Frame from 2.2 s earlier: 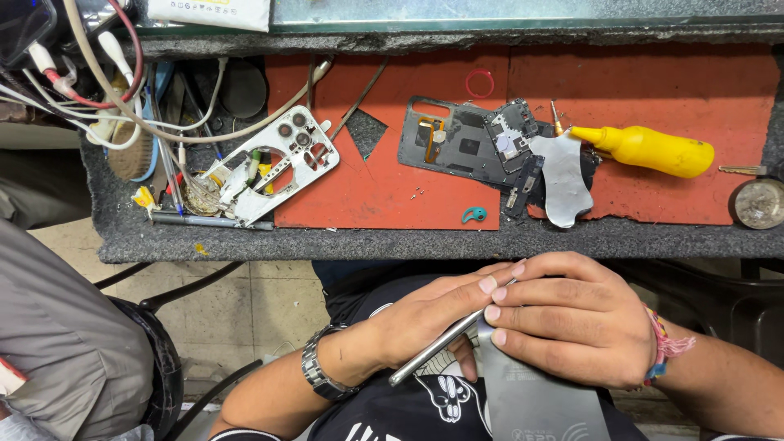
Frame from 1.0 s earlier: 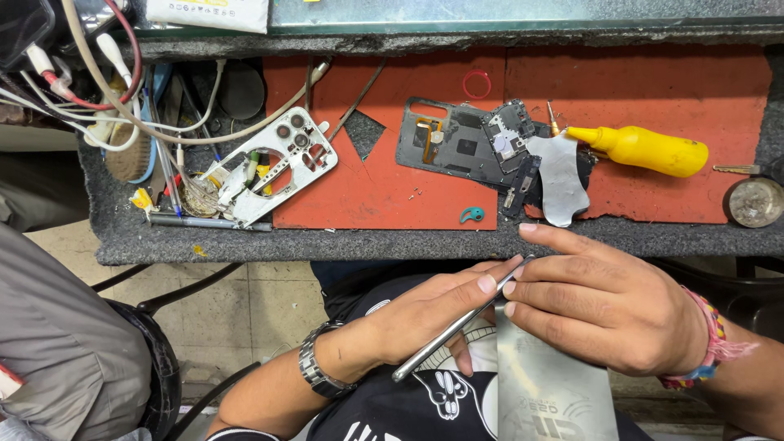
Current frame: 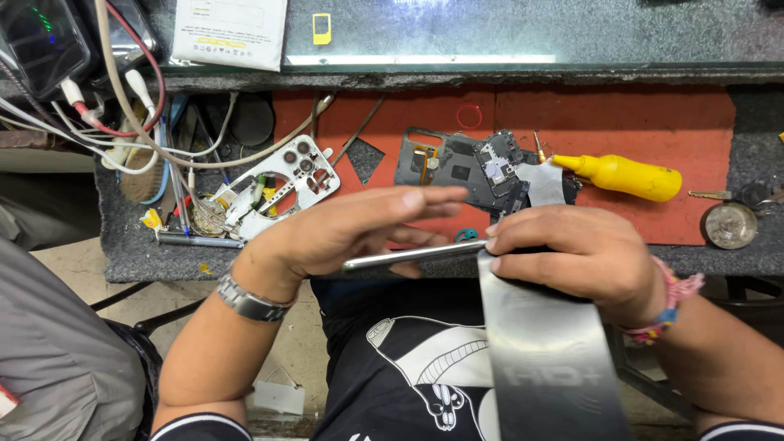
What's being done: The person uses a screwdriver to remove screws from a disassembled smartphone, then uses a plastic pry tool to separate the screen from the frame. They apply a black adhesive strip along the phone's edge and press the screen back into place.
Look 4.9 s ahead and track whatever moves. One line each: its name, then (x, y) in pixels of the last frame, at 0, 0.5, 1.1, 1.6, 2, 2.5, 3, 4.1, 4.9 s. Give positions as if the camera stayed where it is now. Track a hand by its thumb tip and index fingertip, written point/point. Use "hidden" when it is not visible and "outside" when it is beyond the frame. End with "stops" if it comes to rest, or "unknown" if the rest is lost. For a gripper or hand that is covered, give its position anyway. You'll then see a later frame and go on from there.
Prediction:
silver smartphone frame: (416, 255) (419, 227) (426, 229) (425, 233) (428, 231) (426, 226) (426, 222) (417, 226) (416, 227)
black Pro-Flexi HD+ plastic sheet: (548, 358) (504, 344) (537, 348) (497, 347) (505, 347) (477, 335) (462, 323) (447, 334) (442, 334)
left hand: (411, 192)/(456, 191) (390, 231)/(394, 197) (417, 256)/(431, 240) (431, 261)/(432, 243) (437, 255)/(433, 240) (437, 250)/(433, 232) (435, 247)/(432, 229) (426, 246)/(420, 231) (423, 248)/(420, 231)
right hand: (520, 283)/(501, 261) (482, 261)/(468, 244) (489, 260)/(482, 243) (490, 273)/(477, 248) (515, 274)/(497, 251) (500, 267)/(479, 245) (488, 268)/(468, 241) (476, 272)/(455, 245) (473, 267)/(454, 243)

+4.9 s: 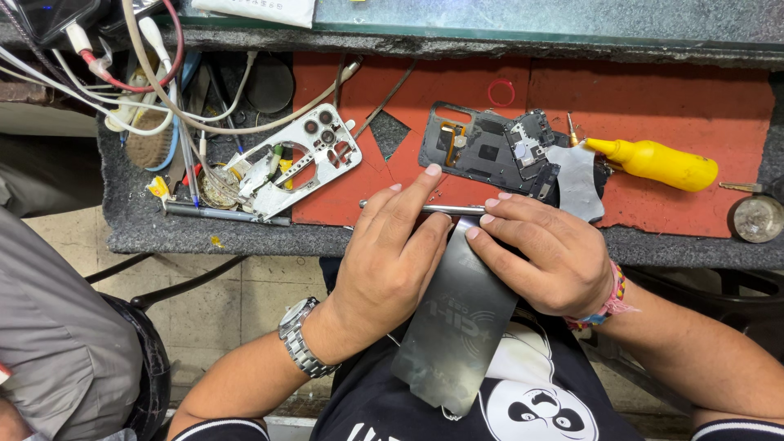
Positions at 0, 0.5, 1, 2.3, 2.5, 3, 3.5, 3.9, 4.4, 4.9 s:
silver smartphone frame: (436, 208) (435, 205) (436, 210) (430, 209) (429, 210) (419, 212) (406, 215) (403, 218) (442, 210) (449, 211)
black Pro-Flexi HD+ plastic sheet: (458, 318) (454, 289) (437, 316) (455, 301) (460, 306) (438, 310) (411, 311) (412, 315) (450, 283) (511, 234)
left hand: (442, 230)/(440, 212) (433, 252)/(430, 213) (432, 224)/(423, 207) (414, 224)/(400, 164) (415, 226)/(400, 167) (401, 239)/(402, 172) (413, 246)/(395, 168) (390, 241)/(399, 173) (424, 242)/(395, 182) (421, 239)/(391, 178)
right hand: (492, 252)/(475, 227) (487, 244)/(477, 213) (475, 245)/(462, 217) (479, 240)/(478, 220) (477, 248)/(478, 224) (466, 247)/(451, 228) (440, 246)/(428, 230) (438, 254)/(419, 233) (518, 244)/(508, 231) (531, 223)/(524, 202)

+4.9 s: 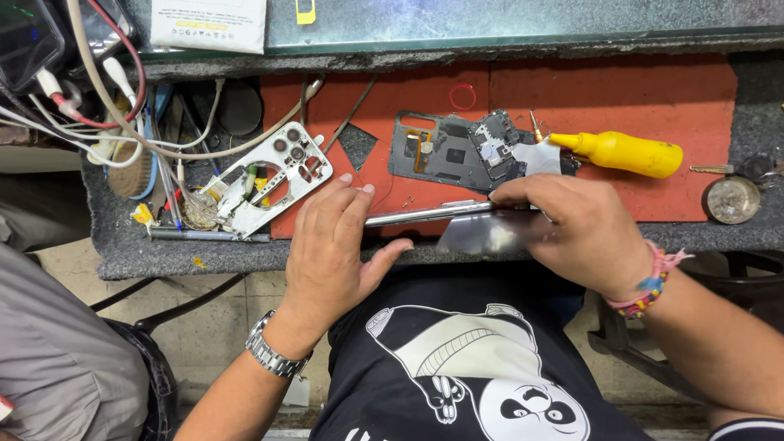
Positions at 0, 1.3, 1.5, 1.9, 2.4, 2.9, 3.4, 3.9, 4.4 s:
silver smartphone frame: (429, 214) (426, 313) (413, 305) (400, 291) (416, 290) (411, 299) (408, 307) (407, 307) (444, 346)
black phone screen with flex cable: hidden hidden (422, 310) (413, 297) (424, 287) (422, 296) (418, 306) (418, 311) (452, 360)
black Pro-Flexi HD+ plastic sheet: (492, 233) (430, 351) (427, 319) (440, 253) (448, 162) (490, 195) (504, 214) (510, 214) (587, 309)
left hand: (406, 244)/(368, 187) (433, 306)/(490, 244) (423, 287)/(489, 250) (404, 278)/(472, 248) (375, 245)/(445, 252) (370, 269)/(441, 229) (363, 274)/(465, 233) (360, 293)/(469, 242) (389, 420)/(490, 307)
right hand: (512, 220)/(502, 199) (518, 275)/(474, 252) (524, 252)/(499, 239) (503, 257)/(496, 239) (497, 212)/(489, 204) (492, 265)/(489, 251) (482, 284)/(471, 261) (483, 296)/(475, 269) (504, 329)/(504, 319)

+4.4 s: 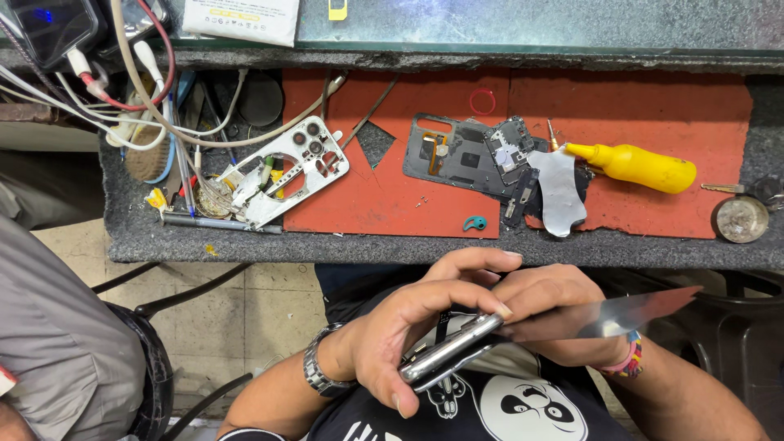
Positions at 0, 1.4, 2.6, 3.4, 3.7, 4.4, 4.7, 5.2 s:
silver smartphone frame: (451, 347) (446, 247) (402, 243) (452, 257) (472, 265) (453, 250) (450, 262) (447, 267)
black phone screen with flex cable: (456, 361) (478, 248) (554, 243) (524, 252) (522, 292) (468, 260) (477, 270) (479, 275)
black Pro-Flexi HD+ plastic sheet: (594, 318) (551, 160) stops
left hand: (395, 416)/(497, 311) (469, 328)/(448, 184) (377, 338)/(365, 162) (480, 351)/(511, 351) (490, 359)/(539, 385) (475, 302)/(456, 170) (460, 319)/(470, 191) (458, 326)/(474, 196)
right hand: (507, 335)/(508, 325) (459, 305)/(465, 197) (498, 291)/(520, 190) (659, 221)/(498, 225) (560, 317)/(457, 240) (459, 348)/(483, 206) (459, 358)/(484, 215) (464, 363)/(489, 219)

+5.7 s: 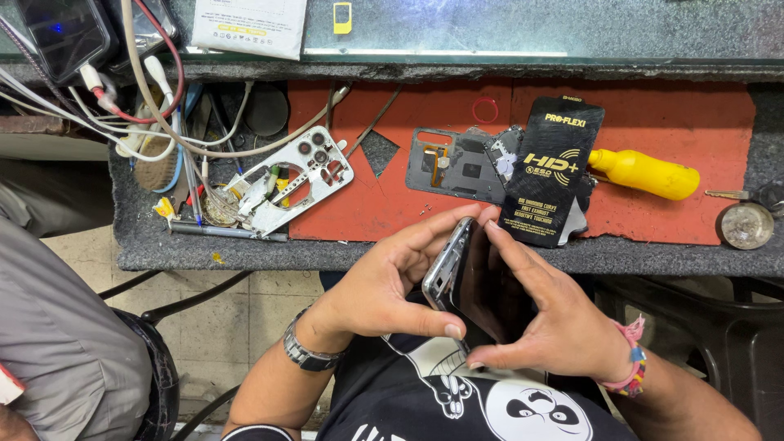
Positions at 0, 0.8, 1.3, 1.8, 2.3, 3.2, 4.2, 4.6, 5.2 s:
silver smartphone frame: (447, 279) (452, 294) (453, 290) (447, 281) (452, 307) (469, 334) (458, 330) (464, 334) (458, 326)
black phone screen with flex cable: (490, 287) (511, 298) (596, 294) (764, 183) (740, 167) (752, 190) stops
left hand: (458, 335)/(481, 205) (453, 352)/(467, 217) (441, 337)/(454, 207) (415, 281)/(440, 185) (400, 256)/(473, 196) (439, 294)/(495, 224) (419, 268)/(490, 212) (450, 275)/(487, 216) (439, 253)/(500, 231)
right hand: (476, 369)/(494, 223) (502, 373)/(505, 240) (561, 369)/(585, 228) (695, 218)/(720, 222) (686, 183)/(738, 158) (492, 236)/(497, 233) (501, 239)/(493, 219) (478, 246)/(482, 227) (556, 232)/(548, 257)

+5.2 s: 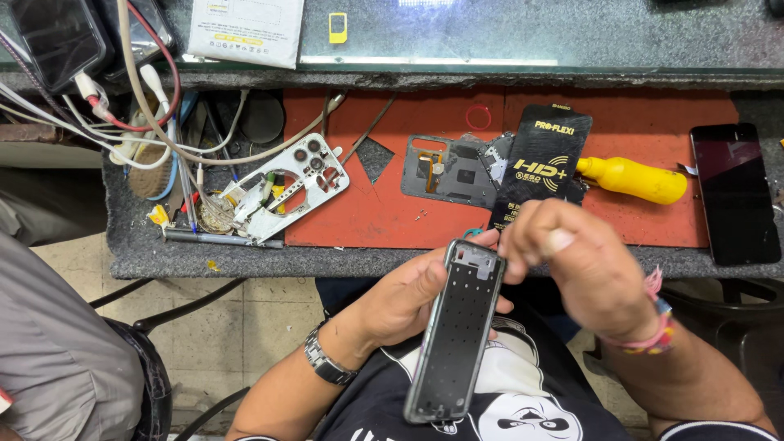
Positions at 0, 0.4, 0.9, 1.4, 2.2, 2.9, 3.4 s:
silver smartphone frame: (454, 331) (448, 324) (450, 341) (457, 334) (465, 342) stops
left hand: (435, 258)/(494, 236) (420, 260)/(483, 219) (426, 285)/(479, 226) (426, 293)/(474, 215) (441, 314)/(481, 220) (434, 327)/(479, 226) (438, 323)/(474, 218)
right hand: (550, 236)/(542, 261) (527, 244)/(520, 231) (507, 265)/(480, 249) (501, 252)/(482, 240) (493, 257)/(478, 243) (495, 264)/(477, 250) (499, 259)/(488, 241)

